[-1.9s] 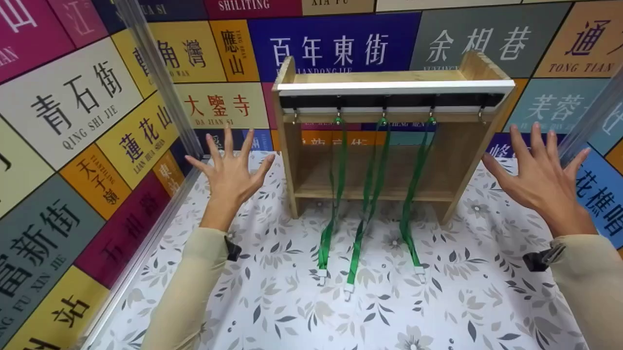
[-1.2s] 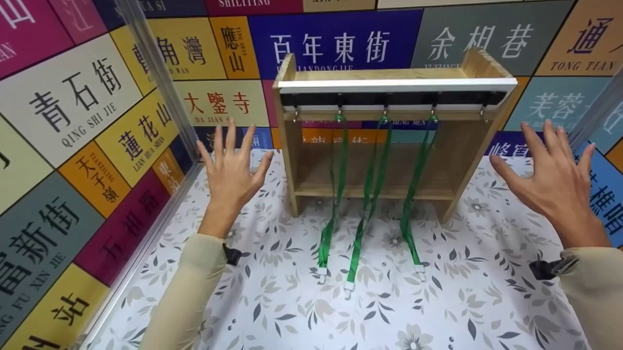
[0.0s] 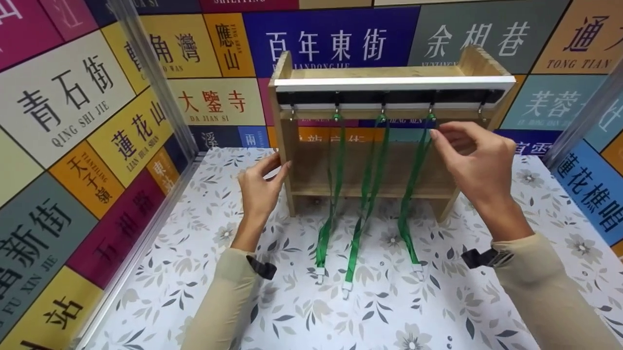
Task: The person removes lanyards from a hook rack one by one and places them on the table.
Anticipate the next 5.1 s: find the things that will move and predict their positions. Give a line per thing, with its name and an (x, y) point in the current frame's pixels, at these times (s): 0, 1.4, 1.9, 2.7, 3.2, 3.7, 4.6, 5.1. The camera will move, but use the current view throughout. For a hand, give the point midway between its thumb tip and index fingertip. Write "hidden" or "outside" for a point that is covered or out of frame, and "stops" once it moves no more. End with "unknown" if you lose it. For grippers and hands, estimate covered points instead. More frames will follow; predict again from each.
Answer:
green lanyard: (410, 190) (507, 159) (522, 184) (494, 253) (480, 263) (461, 245) stops
right hand: (442, 127) (594, 59) (596, 104) (506, 205) (464, 228) (463, 210) (398, 141) (395, 118)

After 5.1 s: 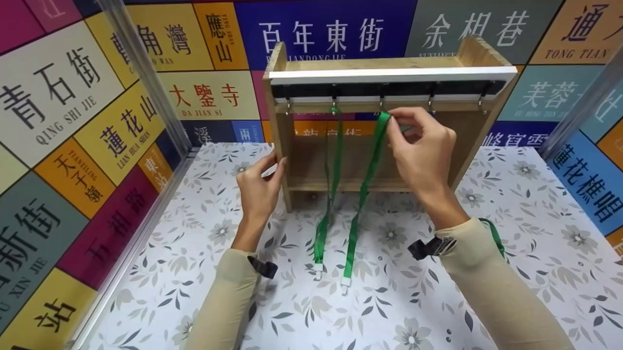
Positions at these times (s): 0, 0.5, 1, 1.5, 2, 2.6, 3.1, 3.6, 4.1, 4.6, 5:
green lanyard: (364, 194) (384, 176) (428, 180) (417, 237) (394, 249) stops
green lanyard: (330, 193) (330, 193) (330, 193) (330, 193) (330, 193) (330, 193) (330, 193) (330, 193) (329, 185) (337, 171) (323, 222)
right hand: (394, 111) (421, 90) (456, 105) (422, 210) (392, 216) (392, 200) (357, 151) (344, 122) (344, 101) (350, 101) (334, 141)

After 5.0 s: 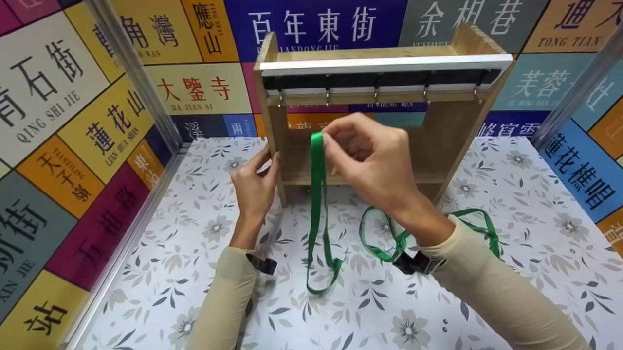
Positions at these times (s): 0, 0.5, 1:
green lanyard: (318, 216) (310, 241) hidden
right hand: (328, 134) (331, 175) unknown

